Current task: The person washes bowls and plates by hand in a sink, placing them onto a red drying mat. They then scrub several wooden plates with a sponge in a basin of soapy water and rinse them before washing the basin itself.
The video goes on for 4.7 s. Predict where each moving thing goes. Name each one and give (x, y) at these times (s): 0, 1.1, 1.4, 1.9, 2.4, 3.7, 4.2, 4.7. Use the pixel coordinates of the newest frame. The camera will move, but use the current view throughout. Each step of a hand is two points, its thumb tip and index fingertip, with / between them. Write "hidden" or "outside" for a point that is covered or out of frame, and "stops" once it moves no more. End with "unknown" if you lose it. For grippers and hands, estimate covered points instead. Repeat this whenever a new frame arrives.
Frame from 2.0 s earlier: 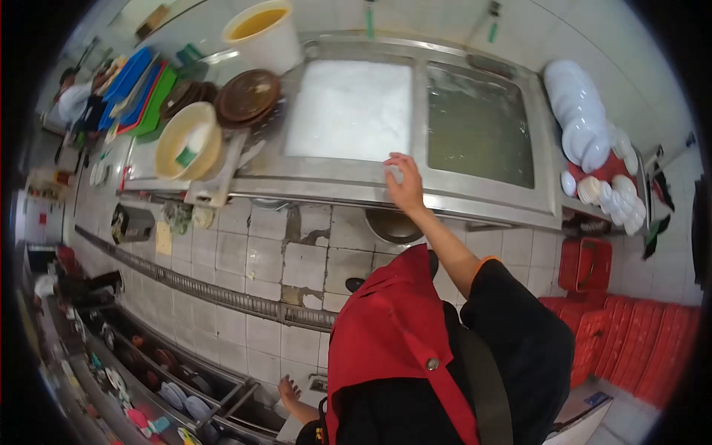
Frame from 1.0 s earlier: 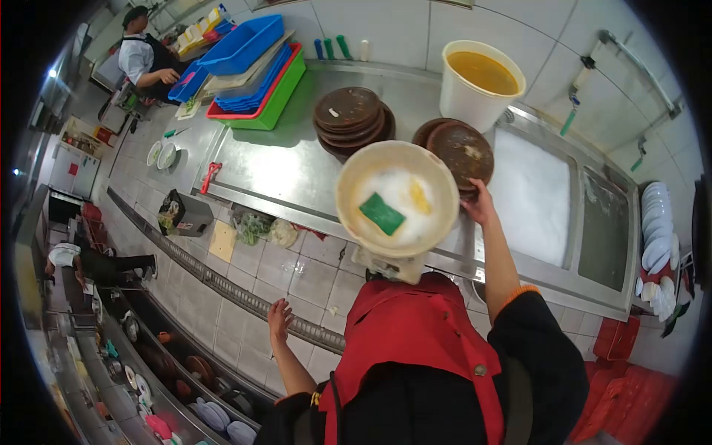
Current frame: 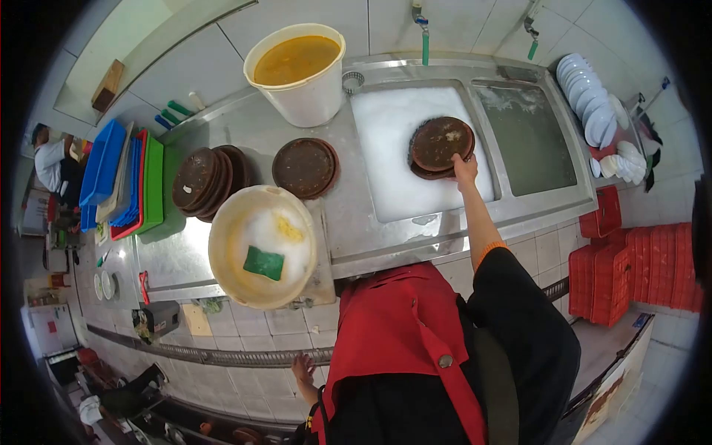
short stack of small brown wooden plates: (305, 167) (303, 168) (353, 150) (432, 136) hidden hidden hidden hidden
tall stack of brown wooden plates: (207, 180) (207, 180) (207, 180) (207, 180) (207, 180) (278, 155) (317, 155) (402, 142)
left hand: (297, 352)/(299, 350) (344, 380)/(343, 378) (350, 381)/(351, 379) (302, 359)/(305, 358) (170, 237)/(181, 234) (223, 143)/(246, 152) (288, 117)/(305, 140) (380, 104)/(382, 127)
right hand: (453, 157)/(463, 151) (326, 163)/(327, 153) (377, 152)/(380, 140) (442, 144)/(449, 139) (385, 135)/(393, 119) (315, 134)/(327, 133) (360, 142)/(368, 143) (447, 135)/(431, 139)

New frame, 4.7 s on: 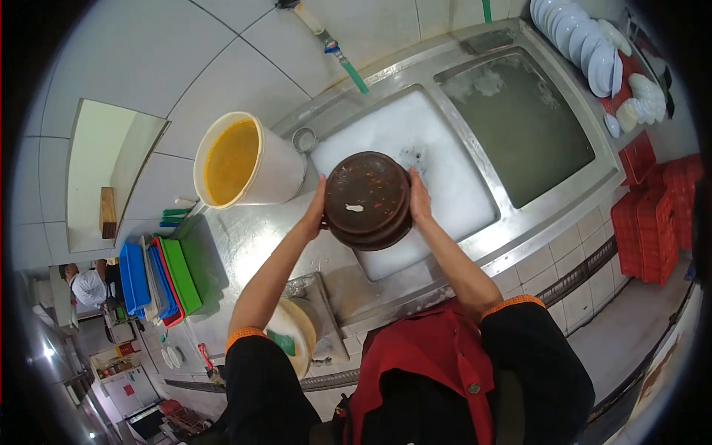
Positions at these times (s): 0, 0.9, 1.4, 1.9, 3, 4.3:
cream plastic basin with green sponge: (289, 339) (289, 339) (289, 339) (284, 333) (561, 141) (514, 92)
left hand: (323, 176)/(343, 189) (371, 179)/(374, 184) (378, 286)/(373, 285) (326, 380)/(325, 370) (529, 152)/(499, 130) (482, 115)/(455, 104)
right hand: (415, 170)/(405, 173) (413, 153)/(417, 153) (304, 233)/(306, 225) (322, 339)/(317, 324) (588, 170)/(581, 152) (553, 105)/(547, 102)

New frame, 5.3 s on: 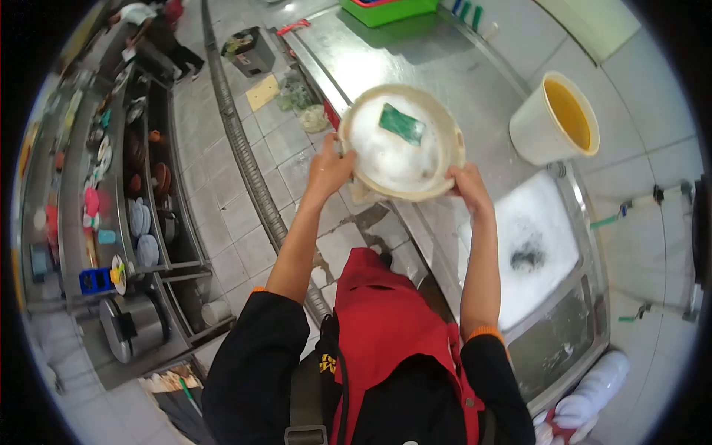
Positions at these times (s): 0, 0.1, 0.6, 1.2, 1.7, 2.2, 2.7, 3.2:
cream plastic basin with green sponge: (402, 142) (400, 142) (387, 148) (431, 234) (506, 264) (553, 260) (571, 250) (593, 247)
worn gray rectangular board: (363, 194) (363, 194) (413, 197) (469, 262) (542, 285) (547, 295) (551, 303) (564, 272)
left hand: (354, 153)/(341, 142) (337, 141)/(332, 136) (393, 164)/(396, 162) (442, 257)/(439, 247) (507, 288)/(502, 276) (551, 257)/(547, 248) (565, 247)/(568, 233) (361, 278)/(354, 264)
right hand: (445, 168)/(442, 165) (452, 150)/(448, 157) (437, 162)/(451, 162) (491, 256)/(495, 258) (557, 305)/(554, 309) (577, 306)/(571, 311) (577, 305)/(572, 301) (528, 340)/(521, 335)

